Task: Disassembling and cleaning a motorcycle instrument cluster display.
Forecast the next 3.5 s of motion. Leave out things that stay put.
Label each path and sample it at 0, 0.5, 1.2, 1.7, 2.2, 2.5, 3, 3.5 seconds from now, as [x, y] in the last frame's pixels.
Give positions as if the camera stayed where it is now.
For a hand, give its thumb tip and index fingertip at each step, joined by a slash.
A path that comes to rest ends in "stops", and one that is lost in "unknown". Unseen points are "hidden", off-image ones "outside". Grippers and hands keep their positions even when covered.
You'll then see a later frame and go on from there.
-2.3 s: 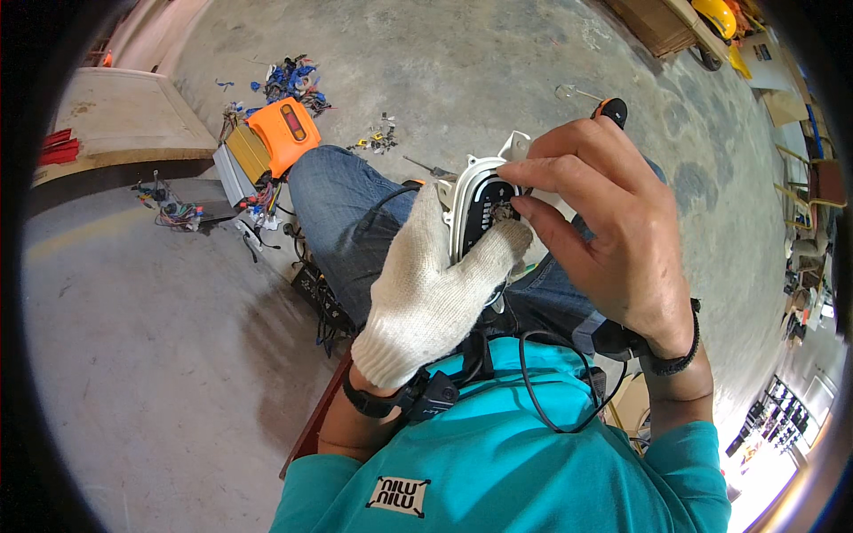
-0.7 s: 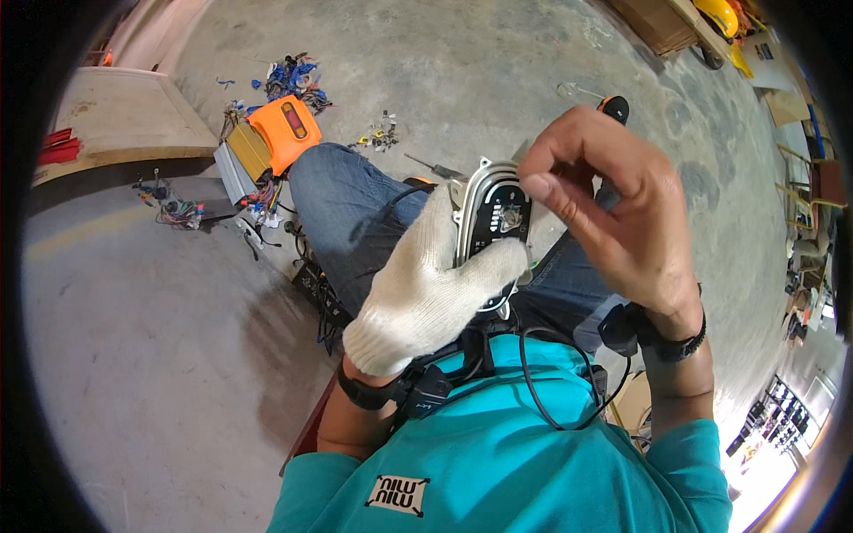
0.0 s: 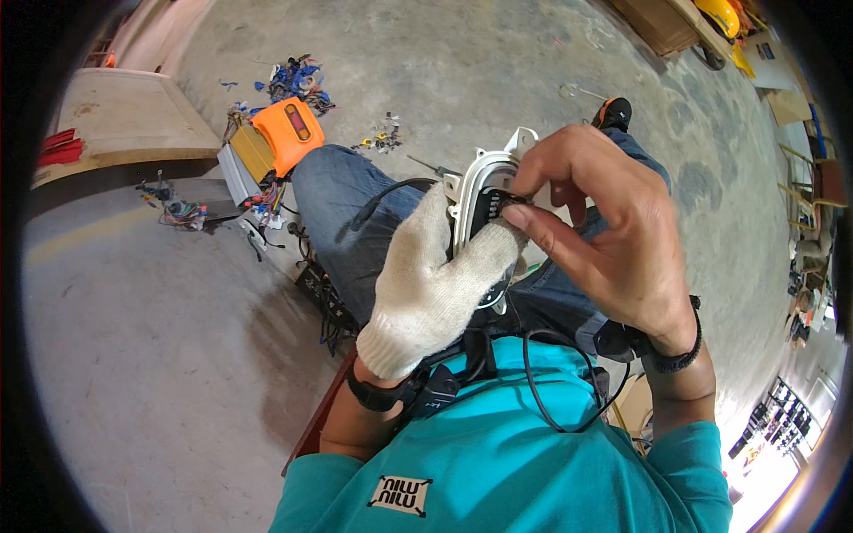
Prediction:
white oval instrument cluster with black display face: [485, 229] [488, 234] [497, 234] [512, 241] [514, 250] [499, 242] [509, 242] [448, 190]
left hand: [504, 228]/[509, 184] [513, 232]/[521, 186] [511, 240]/[516, 198] [538, 255]/[529, 210] [546, 254]/[535, 218] [530, 233]/[522, 201] [526, 232]/[526, 214] [399, 161]/[452, 154]
right hand: [521, 208]/[526, 191] [519, 195]/[529, 185] [520, 198]/[544, 176] [512, 229]/[507, 156] [534, 164]/[504, 161] [540, 177]/[507, 128] [529, 162]/[513, 152] [500, 202]/[504, 211]

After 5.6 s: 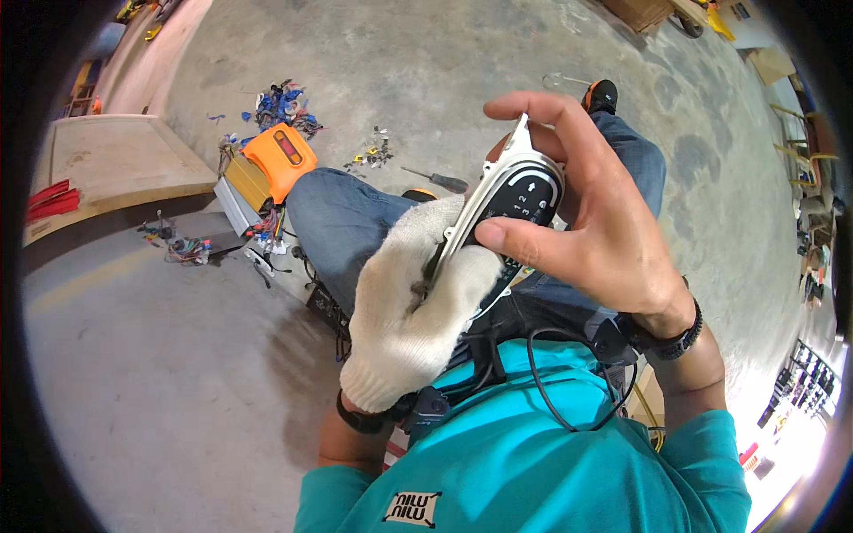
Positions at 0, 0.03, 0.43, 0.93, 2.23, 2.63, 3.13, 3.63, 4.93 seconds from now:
white oval instrument cluster with black display face: [496, 227] [497, 226] [504, 243] [503, 242] [492, 235] [490, 247] [485, 252] [491, 254] [485, 225]
left hand: [486, 255]/[473, 203] [484, 256]/[472, 205] [482, 261]/[472, 212] [472, 241]/[478, 214] [479, 233]/[480, 212] [455, 216]/[500, 216] [446, 232]/[502, 230] [455, 230]/[497, 227] [506, 252]/[473, 193]
right hand: [485, 238]/[494, 107] [484, 239]/[494, 109] [481, 224]/[493, 119] [521, 143]/[485, 115] [516, 146]/[483, 138] [513, 135]/[500, 151] [529, 125]/[512, 166] [538, 129]/[506, 169] [526, 182]/[525, 157]

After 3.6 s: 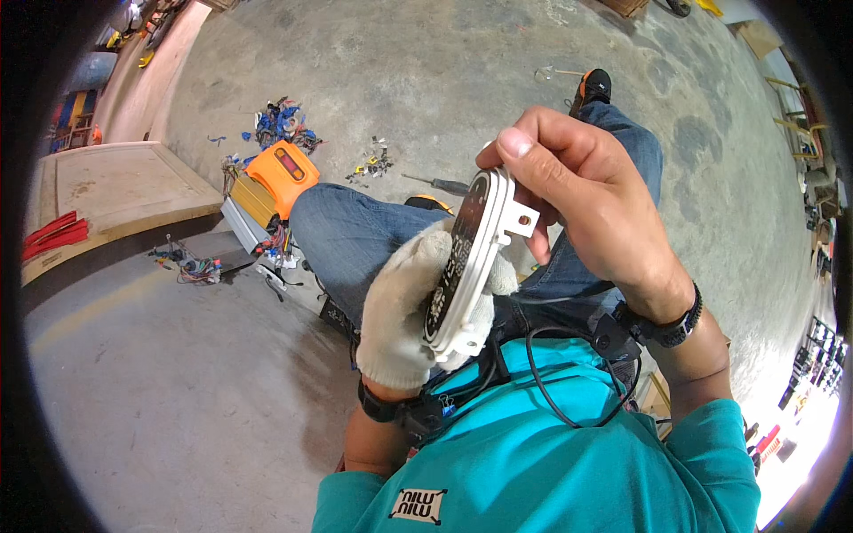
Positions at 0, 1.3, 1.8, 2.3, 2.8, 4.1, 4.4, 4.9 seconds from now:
white oval instrument cluster with black display face: [472, 261] [466, 233] [472, 233] [472, 232] [469, 236] [465, 231] [468, 230] [473, 232]
left hand: [434, 241]/[482, 232] [492, 256]/[455, 201] [493, 263]/[455, 201] [497, 258]/[467, 205] [492, 259]/[461, 206] [486, 256]/[431, 191] [487, 260]/[447, 186] [496, 258]/[440, 184]
right hand: [503, 133]/[480, 176] [501, 187]/[496, 163] [512, 171]/[515, 166] [512, 191]/[515, 172] [502, 183]/[494, 161] [505, 186]/[496, 164] stops

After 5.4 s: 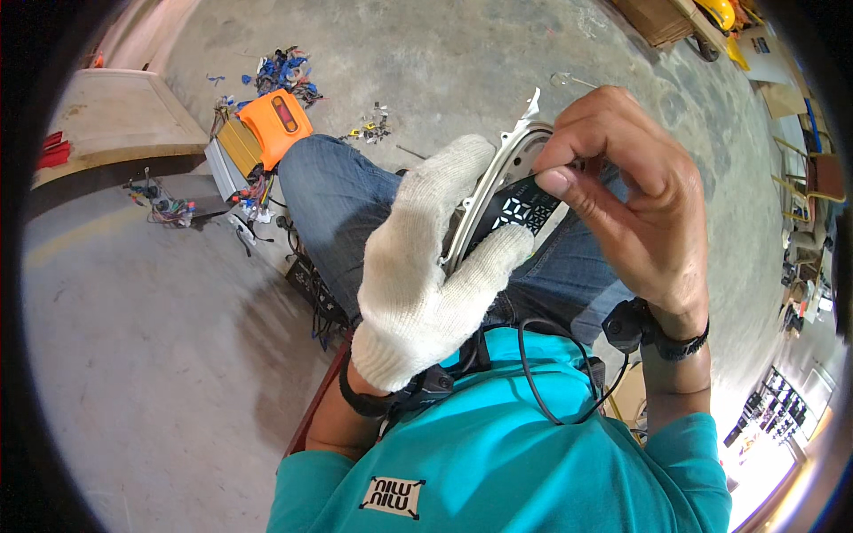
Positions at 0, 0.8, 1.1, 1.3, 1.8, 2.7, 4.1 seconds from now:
white oval instrument cluster with black display face: [501, 215] [509, 220] [509, 221] [510, 221] [512, 225] [515, 228] [512, 233]
left hand: [516, 241]/[473, 149] [515, 243]/[490, 153] [520, 246]/[492, 156] [518, 247]/[493, 155] [521, 253]/[492, 160] [521, 257]/[496, 164] [522, 268]/[492, 171]

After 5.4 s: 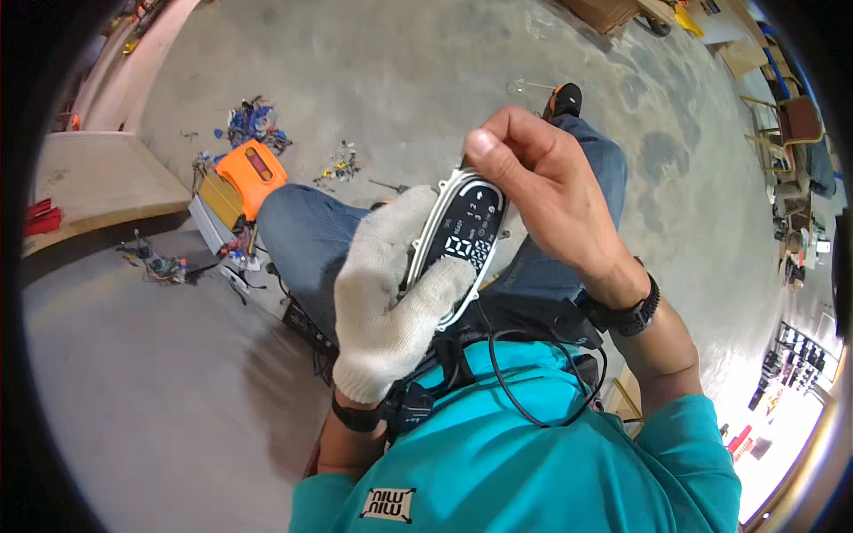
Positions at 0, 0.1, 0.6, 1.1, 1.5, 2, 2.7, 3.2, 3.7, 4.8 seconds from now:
white oval instrument cluster with black display face: [458, 245] [449, 234] [448, 229] [440, 216] [465, 227] [414, 158] [416, 177] [433, 205] [436, 213] [447, 237]
left hand: [462, 268]/[457, 216] [446, 252]/[437, 192] [425, 233]/[419, 190] [408, 211]/[398, 173] [431, 210]/[430, 179] [405, 181]/[390, 141] [429, 192]/[385, 139] [423, 185]/[398, 152] [423, 189]/[403, 154] [429, 189]/[427, 176]
right hand: [464, 159]/[464, 148] [486, 135]/[473, 119] [460, 182]/[459, 154] [446, 218]/[451, 133] [481, 149]/[470, 146] [459, 174]/[455, 146] [444, 187]/[459, 201] [433, 180]/[453, 187] [438, 181]/[464, 198] [430, 190]/[456, 183]

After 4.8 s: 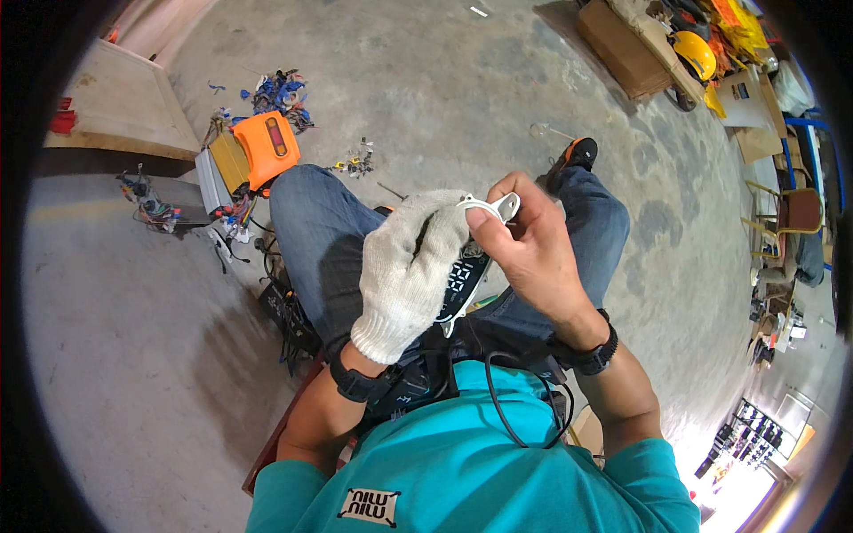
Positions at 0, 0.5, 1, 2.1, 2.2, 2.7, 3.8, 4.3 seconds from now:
white oval instrument cluster with black display face: [467, 260] [479, 245] [481, 245] [435, 189] [421, 192] [433, 202] [453, 258] [456, 231]
left hand: [464, 213]/[460, 201] [490, 277]/[458, 189] [481, 275]/[451, 192] [417, 189]/[421, 168] [393, 174]/[403, 152] [412, 190]/[415, 169] [451, 200]/[471, 221] [460, 241]/[464, 206]
right hand: [463, 214]/[484, 213] [503, 189]/[499, 169] [482, 205]/[491, 192] [494, 206]/[498, 176] [473, 229]/[469, 184] [471, 220]/[468, 216] [487, 179]/[470, 193] [504, 159]/[478, 164]

